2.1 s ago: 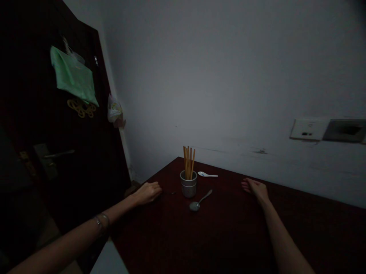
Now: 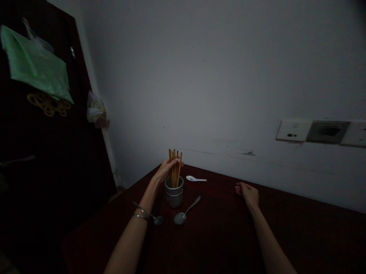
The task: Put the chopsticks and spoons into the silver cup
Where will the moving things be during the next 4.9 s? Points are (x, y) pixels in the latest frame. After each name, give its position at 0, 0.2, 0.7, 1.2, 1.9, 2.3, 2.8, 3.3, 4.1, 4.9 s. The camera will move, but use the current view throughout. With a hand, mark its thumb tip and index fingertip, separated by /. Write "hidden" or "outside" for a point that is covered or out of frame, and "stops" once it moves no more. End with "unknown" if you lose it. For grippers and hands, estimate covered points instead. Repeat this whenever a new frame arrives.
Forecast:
wooden chopstick: hidden hidden hidden (167, 163) (142, 150) (161, 159) (196, 177) (200, 175) (190, 167) (157, 182)
wooden chopstick: hidden hidden hidden (168, 163) (144, 150) (164, 159) (198, 176) (203, 175) (208, 173) (217, 194)
left hand: (177, 159)/(180, 159) (178, 161)/(181, 161) (178, 160)/(181, 162) (172, 156)/(176, 156) (143, 135)/(149, 131) (169, 138)/(179, 134) (201, 155)/(209, 153) (203, 156)/(207, 155) (189, 146)/(193, 143) (164, 180)/(160, 181)
right hand: (239, 183)/(237, 184) (239, 183)/(237, 184) (238, 183)/(236, 185) (238, 184)/(236, 185) (238, 184)/(236, 185) (232, 164)/(229, 165) (197, 181)/(195, 182) (196, 176)/(197, 178) (206, 171)/(203, 168) unknown

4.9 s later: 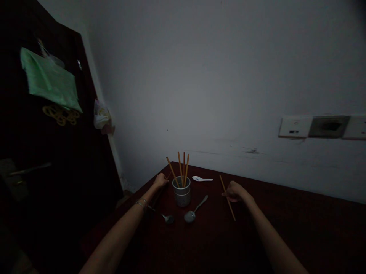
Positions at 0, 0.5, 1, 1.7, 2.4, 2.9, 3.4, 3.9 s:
wooden chopstick: (165, 183) (164, 191) stops
wooden chopstick: (223, 190) (227, 198) stops
wooden chopstick: (172, 170) (172, 170) (172, 170) (172, 170) (174, 172) (170, 168) (160, 158) (179, 173)
wooden chopstick: (181, 169) (181, 169) (181, 169) (181, 169) (181, 169) (177, 163) (169, 154) (192, 173)

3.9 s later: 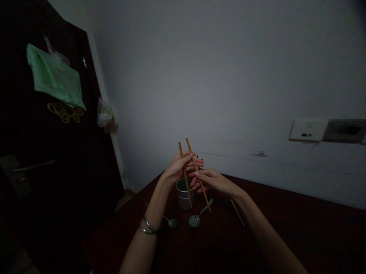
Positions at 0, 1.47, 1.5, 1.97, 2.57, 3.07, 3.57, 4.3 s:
wooden chopstick: (185, 175) (199, 170) (198, 169) (165, 163) (164, 181) (161, 190) (161, 198) hidden
wooden chopstick: (198, 175) (202, 174) (202, 172) (228, 163) (207, 171) (197, 173) (201, 173) (205, 178)
left hand: (194, 155)/(196, 156) (202, 161)/(202, 161) (200, 159)/(200, 159) (170, 158)/(170, 160) (166, 180)/(167, 181) (163, 185)/(166, 183) (162, 189)/(163, 184) unknown
right hand: (194, 173)/(190, 180) (200, 178)/(196, 180) (200, 177)/(197, 180) (232, 170)/(230, 169) (213, 173)/(212, 173) (204, 175)/(201, 174) (203, 177)/(206, 179) (205, 174)/(203, 172)

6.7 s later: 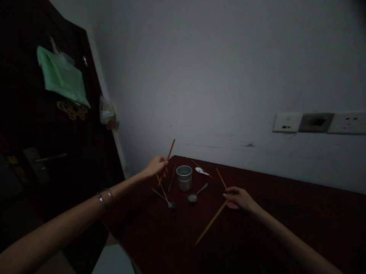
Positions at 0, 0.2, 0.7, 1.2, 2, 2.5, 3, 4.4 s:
long metal spoon: (165, 199) (165, 199) (165, 199) (165, 199) (165, 199) (165, 199) (165, 199) (166, 209)
reddish wooden chopstick: (166, 162) (154, 184) (138, 217) (147, 219) stops
left hand: (169, 164)/(169, 166) (159, 181)/(156, 185) (145, 212)/(138, 223) (153, 213)/(145, 222) (189, 182)/(179, 166) (189, 174)/(182, 165) (179, 181)/(174, 166) (166, 214)/(165, 218)
right hand: (223, 193)/(226, 191) (222, 196)/(225, 199) (218, 198)/(225, 203) (220, 199)/(225, 202) (233, 204)/(233, 206) (214, 189)/(208, 185) (203, 194)/(201, 196) (197, 196)/(199, 195)

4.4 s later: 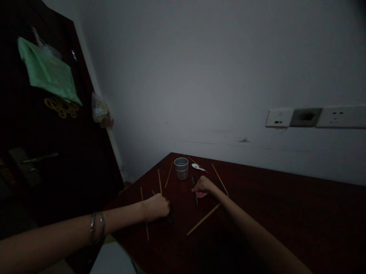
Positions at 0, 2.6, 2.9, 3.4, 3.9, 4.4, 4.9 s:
wooden chopstick: (205, 218) (206, 217) (201, 208) (199, 206) (206, 215) stops
left hand: (163, 210)/(162, 214) (160, 172)/(157, 173) (156, 175)/(153, 176) (161, 177)/(158, 177) unknown
right hand: (193, 191)/(196, 190) (225, 206)/(217, 201) (223, 207)/(219, 205) (220, 208)/(215, 207) (221, 199)/(217, 200) (239, 195)/(233, 194) (283, 207)/(272, 199)

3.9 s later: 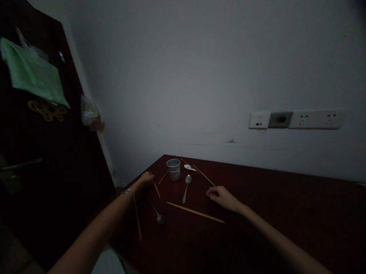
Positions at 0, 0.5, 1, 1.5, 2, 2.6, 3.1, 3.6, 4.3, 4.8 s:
right hand: (211, 197)/(207, 198) (226, 192)/(222, 192) (263, 201)/(255, 194) (275, 210)/(269, 199) (273, 208)/(269, 200) (273, 208)/(269, 200) (274, 209)/(270, 201) (273, 211)/(269, 202) (272, 211)/(267, 200) (241, 190)/(233, 185)

